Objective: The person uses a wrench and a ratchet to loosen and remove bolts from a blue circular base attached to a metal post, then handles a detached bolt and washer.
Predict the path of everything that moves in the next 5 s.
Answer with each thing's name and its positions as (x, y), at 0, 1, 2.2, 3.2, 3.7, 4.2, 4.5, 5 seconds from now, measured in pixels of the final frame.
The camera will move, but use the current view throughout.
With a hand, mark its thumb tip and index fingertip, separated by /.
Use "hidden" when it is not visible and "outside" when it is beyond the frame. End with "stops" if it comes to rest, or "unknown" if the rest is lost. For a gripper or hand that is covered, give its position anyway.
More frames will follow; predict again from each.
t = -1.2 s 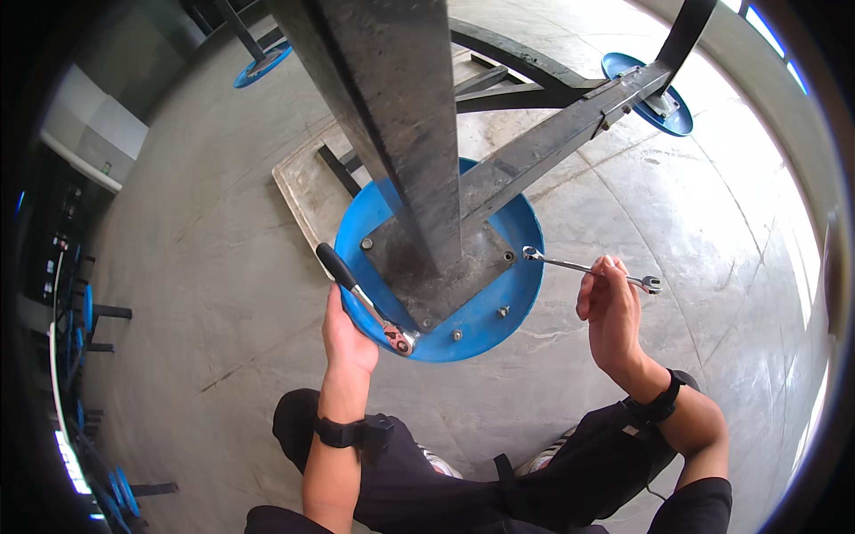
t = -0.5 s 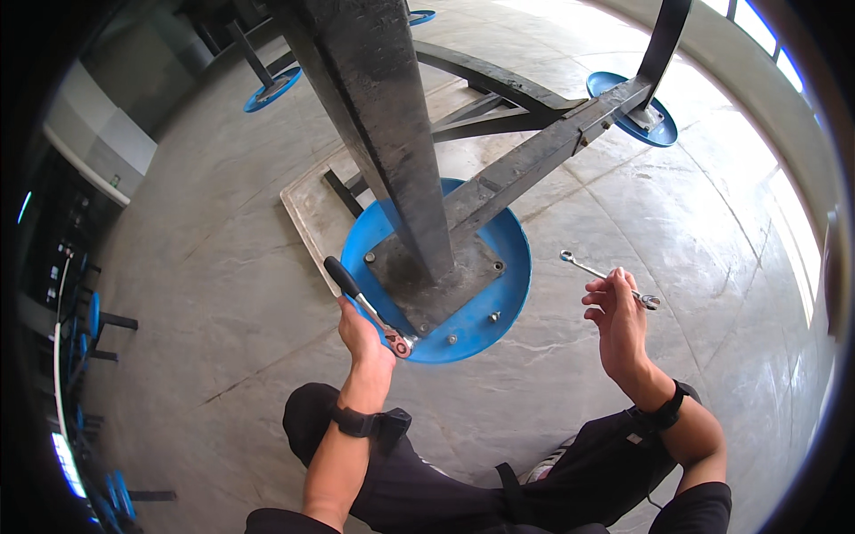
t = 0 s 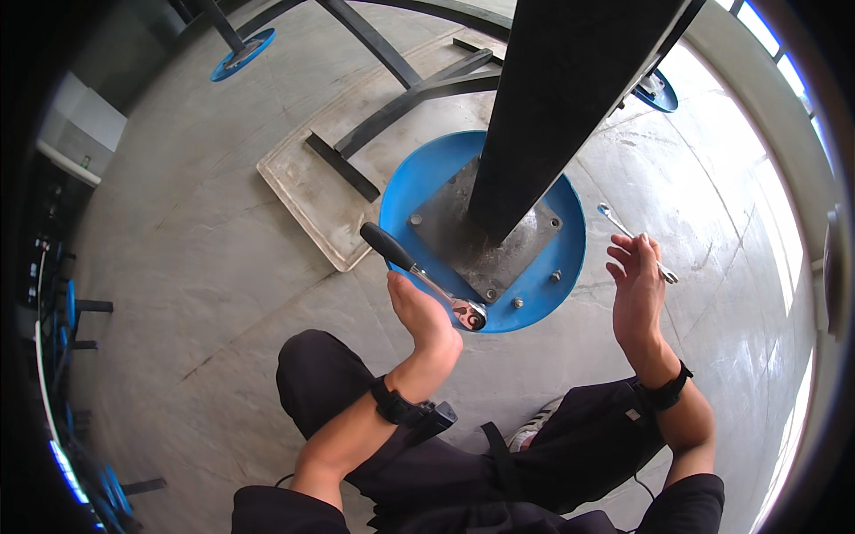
silver combination wrench: (635, 242) (496, 274) (483, 272) (492, 233) (469, 300) (462, 292) (422, 296) (400, 235)
ratchet with black handle: (422, 278) (437, 285) (429, 302) (434, 309) (505, 299) (516, 306) (506, 310) (506, 310)
left hand: (390, 272)/(404, 259) (436, 266)/(379, 234) (385, 266)/(377, 252) (380, 275)/(377, 268) (464, 316)/(438, 323) (463, 321)/(464, 310) (422, 276)/(434, 288) (399, 247)/(419, 223)
right hand: (646, 238)/(632, 239) (516, 285)/(507, 276) (500, 289)/(491, 281) (540, 254)/(505, 269) (505, 338)/(476, 334) (472, 327)/(456, 317) (429, 347)/(425, 343) (487, 432)/(476, 415)

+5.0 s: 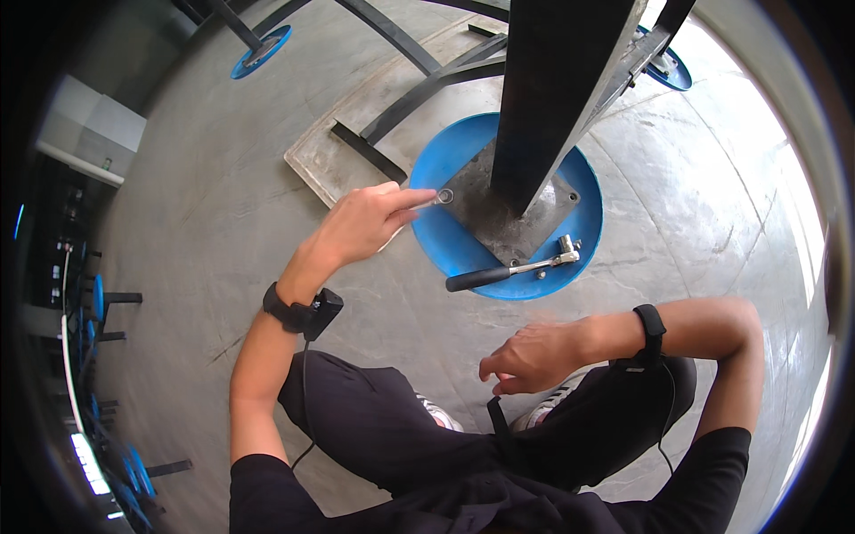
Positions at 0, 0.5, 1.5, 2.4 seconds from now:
left hand: (414, 216)/(431, 194) (403, 219)/(427, 195) (408, 250)/(418, 211) (373, 198)/(415, 185)
right hand: (500, 395)/(491, 379) (506, 393)/(493, 378) (487, 400)/(476, 396) (498, 397)/(493, 397)

